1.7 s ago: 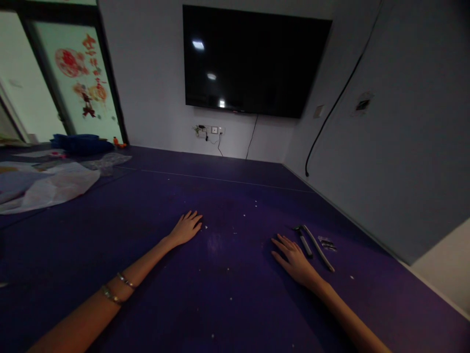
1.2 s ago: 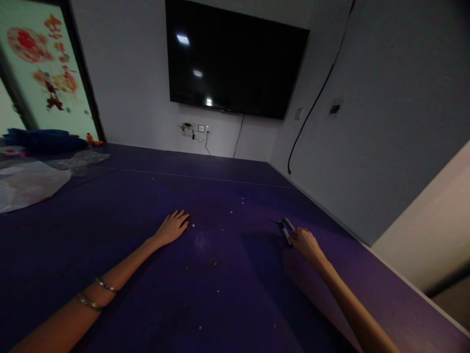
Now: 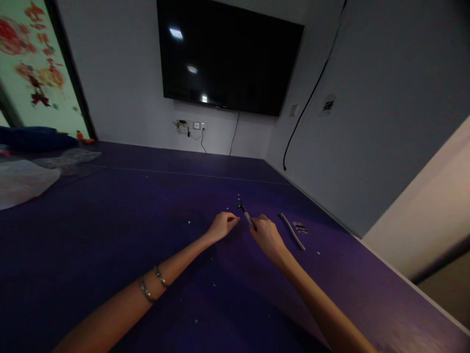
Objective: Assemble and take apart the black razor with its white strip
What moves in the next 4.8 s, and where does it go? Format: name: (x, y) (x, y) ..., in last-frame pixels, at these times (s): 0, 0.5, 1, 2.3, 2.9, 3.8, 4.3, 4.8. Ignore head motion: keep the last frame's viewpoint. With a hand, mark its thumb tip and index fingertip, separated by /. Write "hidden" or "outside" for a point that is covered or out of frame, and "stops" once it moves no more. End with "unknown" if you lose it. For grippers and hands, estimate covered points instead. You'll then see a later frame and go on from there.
black razor with white handle stripe: (246, 215) (233, 216) (213, 219) stops
long curved white strip: (293, 231) (293, 231) (293, 231) (288, 226) (234, 217) (226, 221) stops
left hand: (239, 218)/(239, 224) (239, 217)/(234, 229) (215, 214)/(211, 220) (215, 224)/(209, 227) (216, 220)/(210, 225) (210, 211)/(209, 219) stops
right hand: (253, 224)/(251, 228) (238, 232)/(235, 227) (263, 231)/(261, 235) (291, 235)/(296, 242) (236, 223)/(239, 229) (244, 220)/(243, 219) (307, 229)/(297, 218) (305, 232)/(297, 225)

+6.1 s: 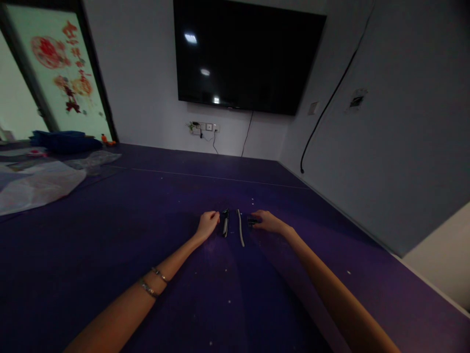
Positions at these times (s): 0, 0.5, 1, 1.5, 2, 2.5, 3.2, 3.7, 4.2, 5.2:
black razor with white handle stripe: (225, 224) (225, 224) (225, 224) (225, 224) (225, 224) (225, 224) (226, 226) (223, 221) (218, 219) (207, 215)
left hand: (218, 213)/(218, 222) (218, 213)/(218, 222) (214, 209)/(215, 218) (198, 207)/(201, 208) (197, 212)/(195, 208) (197, 211)/(196, 207) (230, 218)/(226, 218) (227, 212)/(225, 217) unknown
right hand: (254, 226)/(249, 217) (256, 226)/(249, 214) (263, 217)/(260, 211) (269, 224)/(267, 218) stops

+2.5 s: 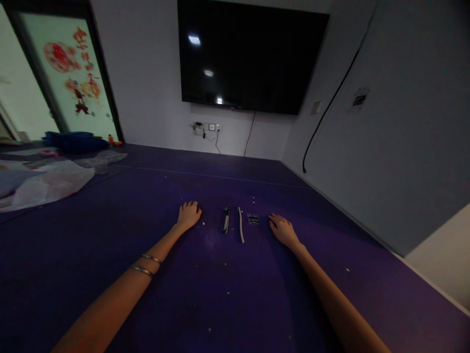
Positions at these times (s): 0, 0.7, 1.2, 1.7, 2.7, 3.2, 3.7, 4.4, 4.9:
black razor with white handle stripe: (226, 221) (227, 224) (224, 219) (219, 216) (209, 212) (212, 205) (230, 203) stops
left hand: (199, 208)/(198, 205) (232, 216)/(227, 216) (228, 209)/(226, 215) unknown
right hand: (271, 222)/(268, 217) (271, 222)/(268, 217) (271, 222)/(268, 217) (271, 223)/(268, 217) (270, 222)/(268, 217) (271, 222)/(268, 217) (271, 222)/(268, 217) (262, 217)/(260, 218) (238, 224)/(243, 227)

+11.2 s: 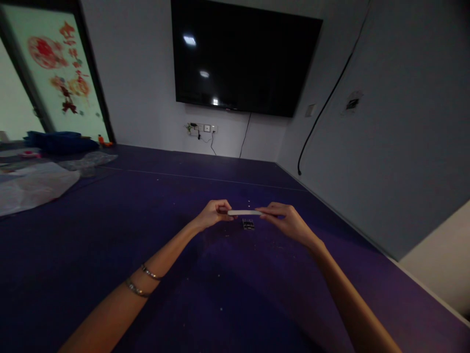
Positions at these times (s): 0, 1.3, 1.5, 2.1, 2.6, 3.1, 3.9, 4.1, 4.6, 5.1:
long curved white strip: (252, 212) (258, 211) (256, 214) (254, 212) (253, 212) (258, 209) (258, 197) (255, 203) (243, 213) (242, 216)
left hand: (234, 221)/(231, 214) (235, 222)/(231, 215) (235, 222)/(232, 215) (235, 223)/(231, 216) (236, 223)/(232, 216) (236, 222)/(231, 216) (230, 202)/(227, 202) (227, 200)/(231, 201) (229, 205)/(229, 203) (229, 205)/(229, 203)
right hand: (263, 216)/(256, 210) (267, 215)/(260, 211) (266, 218)/(258, 213) (265, 215)/(257, 211) (266, 215)/(258, 210) (267, 212)/(261, 207) (258, 210)/(255, 203) (254, 212)/(253, 203) (244, 226)/(243, 208) (243, 231)/(244, 211)

